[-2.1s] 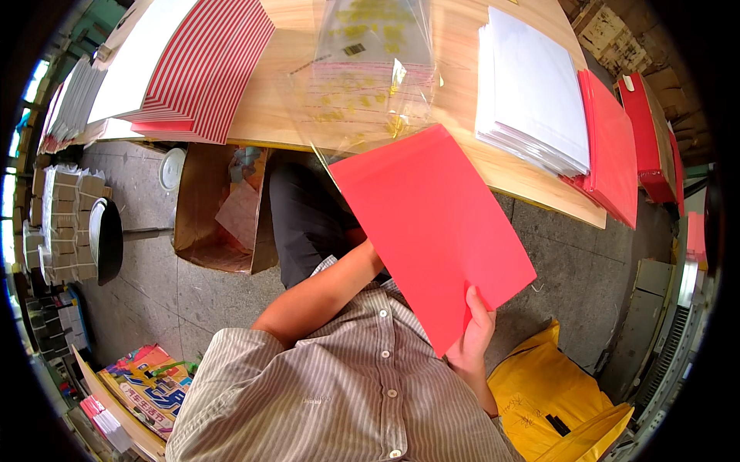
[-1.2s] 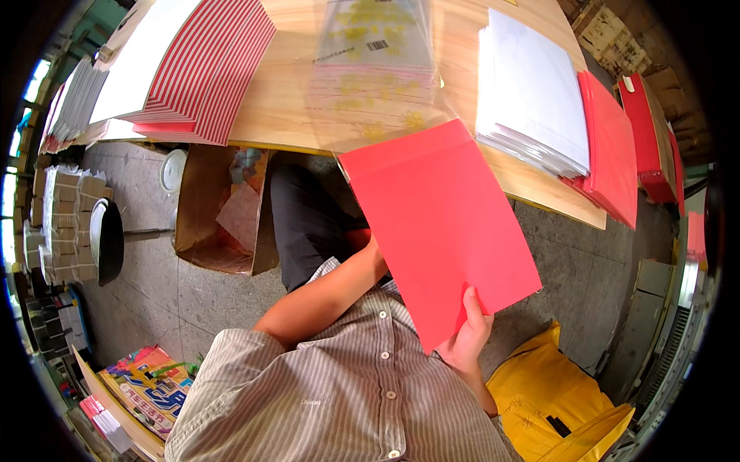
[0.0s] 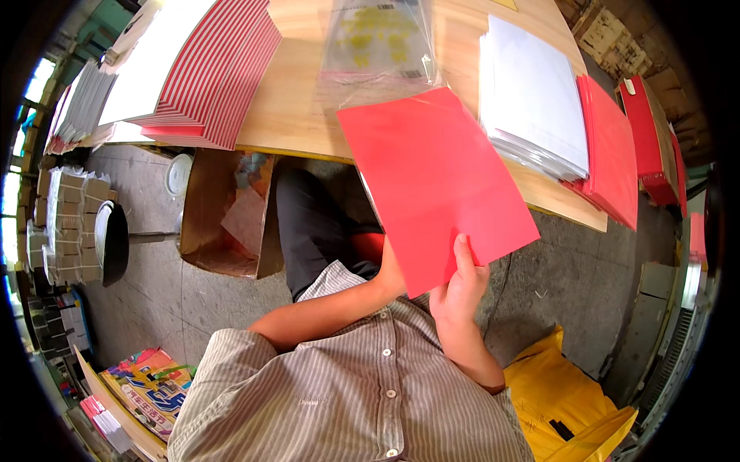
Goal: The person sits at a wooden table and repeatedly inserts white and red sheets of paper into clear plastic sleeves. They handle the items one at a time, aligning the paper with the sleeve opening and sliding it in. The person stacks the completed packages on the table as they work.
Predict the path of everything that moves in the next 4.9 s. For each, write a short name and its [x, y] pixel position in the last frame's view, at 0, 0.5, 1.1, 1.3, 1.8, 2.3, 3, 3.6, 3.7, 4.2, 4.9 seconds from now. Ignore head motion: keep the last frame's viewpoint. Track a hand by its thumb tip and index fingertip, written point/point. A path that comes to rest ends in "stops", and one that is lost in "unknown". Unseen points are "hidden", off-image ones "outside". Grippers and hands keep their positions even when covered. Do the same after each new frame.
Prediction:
red paper sheets: [437, 185] [419, 151] [411, 156] [413, 145] [416, 125] [417, 103] [403, 114] stops
clear plastic sleeve: [410, 133] [405, 126] [405, 139] [410, 134] [416, 129] [417, 109] [404, 120] stops
thin adhesive backing strip: hidden hidden hidden hidden hidden hidden hidden [405, 198] [402, 195] [366, 198] [371, 196]
left hand: [442, 247]/[437, 228] [414, 200]/[414, 187] [409, 210]/[412, 202] [410, 218]/[415, 209] [422, 219]/[430, 212] [384, 188]/[401, 191] [369, 193]/[383, 197] [358, 182]/[333, 162] [358, 187]/[340, 161] [449, 204]/[456, 188] [460, 194]/[465, 189]
right hand: [464, 235]/[465, 219] [443, 196]/[443, 183] [446, 216]/[442, 205] [445, 207]/[439, 196] [444, 177]/[441, 166] [434, 161]/[432, 152] [453, 204]/[441, 209] [446, 191]/[436, 193] [444, 192]/[433, 192] [465, 193]/[458, 188] [475, 192]/[463, 190]

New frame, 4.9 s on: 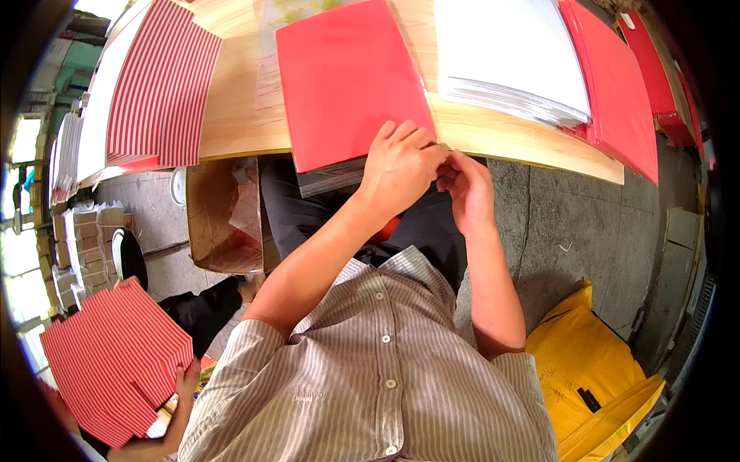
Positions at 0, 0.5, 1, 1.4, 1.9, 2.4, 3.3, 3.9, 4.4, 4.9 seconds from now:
clear plastic sleeve: [354, 88] [354, 89] [361, 91] [373, 86] [363, 86] [364, 83] [348, 87] stops
thin adhesive backing strip: [333, 181] [342, 182] [279, 203] hidden hidden hidden hidden hidden hidden hidden
left hand: [434, 161]/[438, 154] [430, 173]/[437, 167] [229, 223]/[228, 222] [220, 223]/[221, 221] [210, 217]/[200, 208] [313, 206]/[307, 172] [314, 172]/[311, 168] [315, 164]/[311, 159] [314, 166]/[311, 161] [317, 160]/[313, 158]
right hand: [454, 155]/[440, 155] [453, 148]/[445, 151] [459, 148]/[451, 153] [470, 145]/[464, 148] [463, 142]/[456, 150] [464, 142]/[459, 149] [430, 145]/[430, 138] [429, 137]/[429, 135] [430, 139]/[433, 134] [427, 132]/[432, 131]

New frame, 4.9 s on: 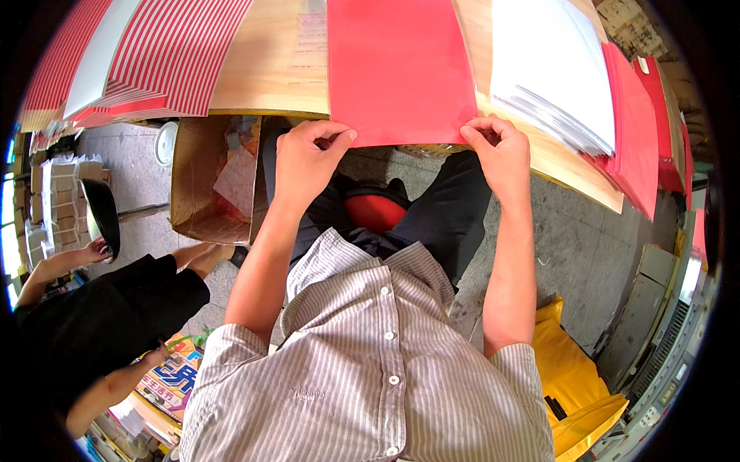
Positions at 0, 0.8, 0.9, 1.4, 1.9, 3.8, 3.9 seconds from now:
red paper sheets: [400, 67] [402, 67] [402, 66] [398, 68] [400, 66] [640, 138] [642, 139]
clear plastic sleeve: [400, 67] [402, 67] [402, 66] [398, 68] [400, 65] [642, 139] [644, 139]
left hand: [349, 134]/[344, 130] [336, 129]/[328, 132] [333, 126]/[327, 132] [346, 124]/[357, 136] [346, 117]/[361, 124] [335, 71]/[333, 48] [335, 71]/[332, 48]
right hand: [466, 129]/[469, 129] [481, 122]/[488, 126] [490, 117]/[496, 120] [460, 138]/[467, 122] [440, 152]/[419, 146] [648, 200]/[633, 207] [649, 202]/[634, 208]

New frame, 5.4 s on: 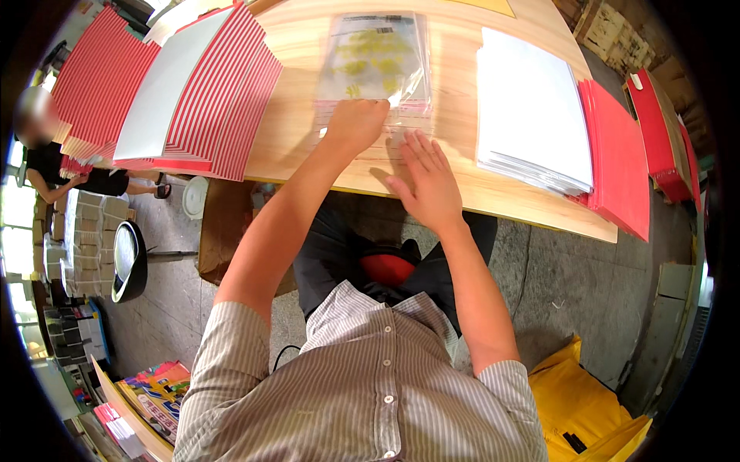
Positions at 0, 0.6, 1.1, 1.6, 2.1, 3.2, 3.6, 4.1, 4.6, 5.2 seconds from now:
white paper sheets: [165, 87] [165, 87] [165, 92] [170, 105] [174, 119] [179, 63] [142, 51] [325, 92] [385, 139] [380, 143]
clear plastic sleeve: [373, 72] [357, 95] [357, 99] [362, 100] [359, 98] [362, 93] [354, 75] stops
left hand: [376, 117]/[377, 113] [391, 202]/[378, 172] [161, 161]/[160, 126] [142, 140]/[138, 139] [158, 155]/[154, 131] [157, 124]/[153, 113] [101, 109]/[99, 98] [153, 104]/[165, 96] [290, 125]/[293, 111] [303, 144]/[298, 114]
right hand: [392, 174]/[408, 141] [416, 164]/[414, 148] [420, 167]/[419, 154] [422, 165]/[420, 151] [420, 166]/[419, 153] [420, 167]/[421, 155] [431, 164]/[430, 138] [495, 186]/[480, 106] [443, 172]/[448, 148] [440, 174]/[442, 154]

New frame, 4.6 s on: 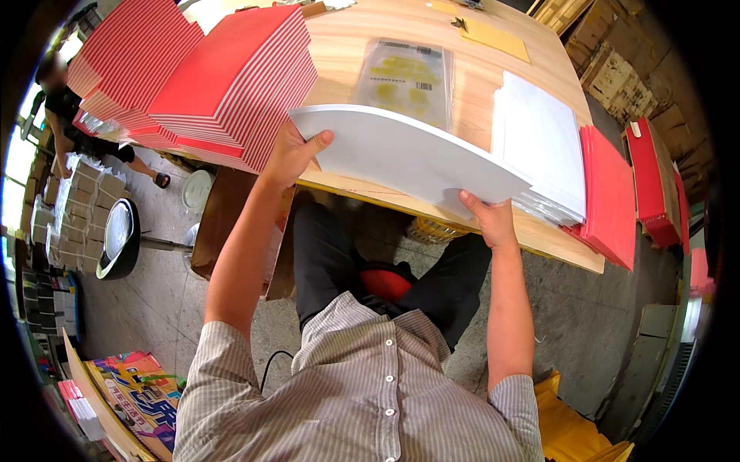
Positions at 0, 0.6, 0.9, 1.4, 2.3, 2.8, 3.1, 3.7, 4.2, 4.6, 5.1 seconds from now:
white paper sheets: [410, 158] [404, 162] [404, 161] [419, 272] [448, 288] [433, 288] [431, 286] [452, 281] [465, 278] [464, 276] [461, 269]
clear plastic sleeve: [404, 87] [404, 87] [404, 87] [404, 87] [405, 128] [405, 132] [405, 131] [404, 150] [410, 151] stops
left hand: [332, 129]/[334, 117] [339, 149]/[336, 121] [338, 144]/[334, 123] [363, 244]/[366, 224] [370, 190]/[376, 174] [367, 185]/[378, 177] [367, 182]/[375, 178] [388, 218]/[393, 213] [395, 220]/[401, 214] [385, 218]/[393, 212] [381, 213]/[392, 204]
right hand: [459, 193]/[465, 174] [456, 196]/[458, 179] [458, 194]/[461, 180] [478, 301]/[488, 271] [493, 326]/[500, 306] [481, 323]/[487, 303] [481, 322]/[485, 302] [492, 321]/[496, 306] [496, 324]/[502, 310] [491, 325]/[497, 311] [488, 318]/[490, 305]

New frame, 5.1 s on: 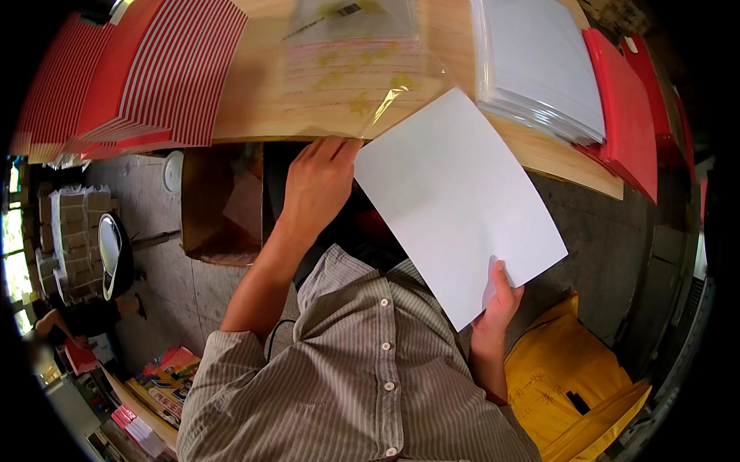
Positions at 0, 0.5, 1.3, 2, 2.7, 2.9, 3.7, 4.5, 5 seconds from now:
white paper sheets: [460, 206] [461, 202] [457, 201] [445, 201] [426, 199] [427, 201] [430, 211] [432, 208] [436, 200]
clear plastic sleeve: [361, 69] [356, 70] [358, 68] [357, 63] [339, 71] [340, 72] [342, 81] [352, 80] [358, 75]
left hand: [348, 153]/[358, 141] [352, 159]/[361, 146] [350, 163]/[367, 155] [376, 157]/[378, 151] [386, 161]/[401, 155] [395, 161]/[411, 157] [406, 171]/[423, 168] [421, 184]/[437, 183] [422, 196]/[438, 195]
right hand: [499, 263]/[500, 244] [498, 258]/[498, 240] [496, 257]/[496, 237] [487, 254]/[486, 238] [472, 254]/[470, 236] [473, 257]/[470, 238] [480, 266]/[473, 250] [478, 264]/[475, 247] [476, 259]/[474, 243]

